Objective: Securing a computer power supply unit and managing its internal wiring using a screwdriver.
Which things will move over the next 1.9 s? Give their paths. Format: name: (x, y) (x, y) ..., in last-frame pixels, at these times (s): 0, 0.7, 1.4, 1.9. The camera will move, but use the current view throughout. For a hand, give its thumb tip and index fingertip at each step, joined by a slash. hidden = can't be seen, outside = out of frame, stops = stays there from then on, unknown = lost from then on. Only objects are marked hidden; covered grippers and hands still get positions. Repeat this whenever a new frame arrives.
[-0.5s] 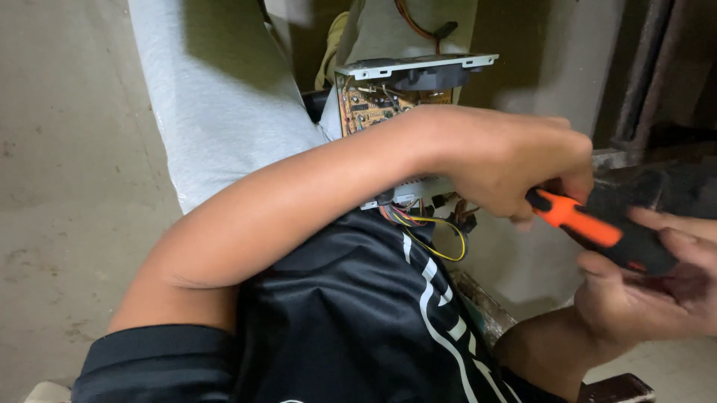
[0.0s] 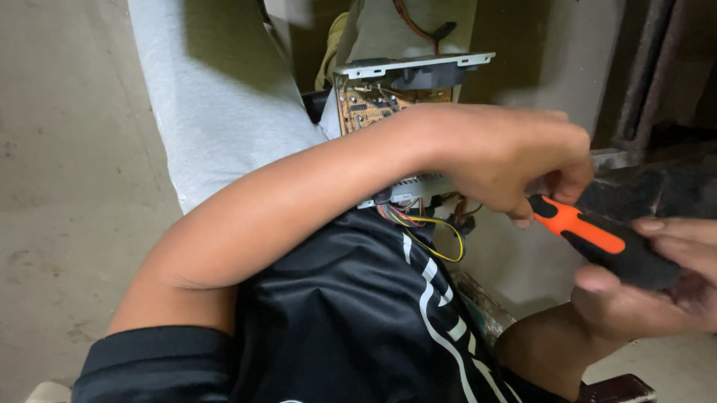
left hand: (511, 225)/(548, 206) (521, 234)/(552, 202) (523, 219)/(568, 194) (495, 99)/(503, 77)
right hand: (576, 288)/(665, 241) (575, 273)/(682, 251) (631, 269)/(691, 253) (653, 269)/(681, 250)

